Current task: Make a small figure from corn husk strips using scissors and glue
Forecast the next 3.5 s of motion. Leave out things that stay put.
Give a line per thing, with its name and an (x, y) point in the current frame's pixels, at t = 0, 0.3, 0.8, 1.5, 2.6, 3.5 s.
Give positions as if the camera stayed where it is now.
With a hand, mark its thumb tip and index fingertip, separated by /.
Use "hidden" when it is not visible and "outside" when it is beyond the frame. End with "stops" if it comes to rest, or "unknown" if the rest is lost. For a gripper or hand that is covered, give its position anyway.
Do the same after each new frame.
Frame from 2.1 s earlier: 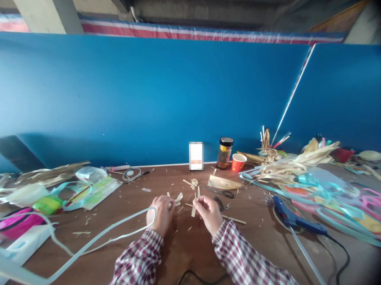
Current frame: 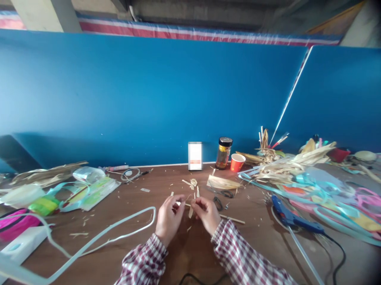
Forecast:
black-handled scissors: (217, 203) (217, 203) (217, 203) (218, 199) (187, 200) (193, 206)
short corn husk piece: (182, 204) (186, 205) (189, 205) (183, 200) (179, 199) (175, 197)
left hand: (184, 203)/(184, 196) (192, 208)/(191, 202) (190, 207)/(191, 208) (186, 202)/(186, 203) (184, 201)/(185, 199) (179, 197)/(179, 199)
right hand: (191, 203)/(191, 206) (191, 204)/(190, 204) (194, 204)/(194, 199) (225, 195)/(222, 193) (199, 205)/(193, 192) (188, 213)/(190, 202)

